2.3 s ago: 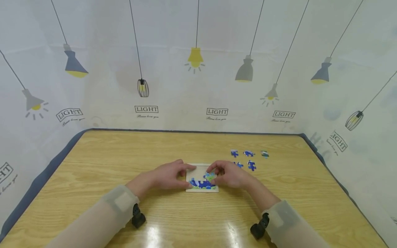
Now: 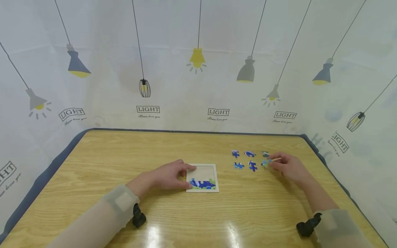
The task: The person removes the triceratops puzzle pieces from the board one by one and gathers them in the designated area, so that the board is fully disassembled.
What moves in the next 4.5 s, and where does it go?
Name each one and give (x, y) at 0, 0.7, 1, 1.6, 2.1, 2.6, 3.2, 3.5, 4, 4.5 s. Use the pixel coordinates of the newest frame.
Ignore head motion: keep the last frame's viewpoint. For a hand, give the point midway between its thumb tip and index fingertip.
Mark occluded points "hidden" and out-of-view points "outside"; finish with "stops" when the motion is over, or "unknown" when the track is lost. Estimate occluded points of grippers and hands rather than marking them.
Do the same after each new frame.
right hand: (265, 159) (267, 163) (267, 163) (268, 162) (260, 157) (217, 168) (197, 177) stops

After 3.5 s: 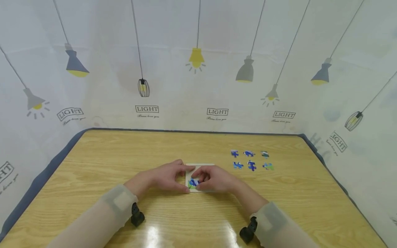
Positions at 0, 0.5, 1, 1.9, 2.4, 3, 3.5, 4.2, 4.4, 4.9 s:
blue puzzle piece with green corner: (193, 183) (193, 183) (193, 182) (216, 174) (239, 179) stops
right hand: (195, 180) (195, 180) (195, 177) (217, 168) (239, 174) (241, 176) (241, 176) (241, 176) (241, 175) (215, 175)

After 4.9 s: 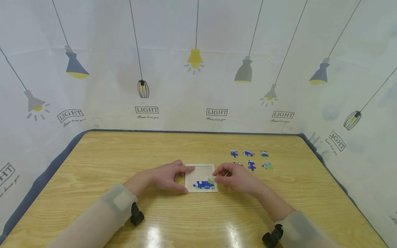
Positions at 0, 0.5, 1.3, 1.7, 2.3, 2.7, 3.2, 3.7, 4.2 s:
wide dark blue puzzle piece: (202, 185) (200, 185) (201, 184) (201, 183) (207, 182) (226, 174) (252, 176) (254, 179) (254, 180)
right hand: (215, 175) (203, 180) (204, 181) (204, 180) (209, 176) (227, 169) (252, 170) (254, 176) (254, 176)

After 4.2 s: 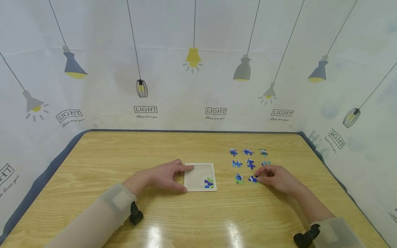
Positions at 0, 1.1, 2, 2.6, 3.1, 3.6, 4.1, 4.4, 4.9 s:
dark blue puzzle piece with green tab: (209, 183) (209, 183) (209, 184) (209, 182) (220, 177) (261, 170) (274, 180) stops
right hand: (253, 175) (213, 179) (209, 179) (210, 178) (221, 171) (258, 164) (271, 173) stops

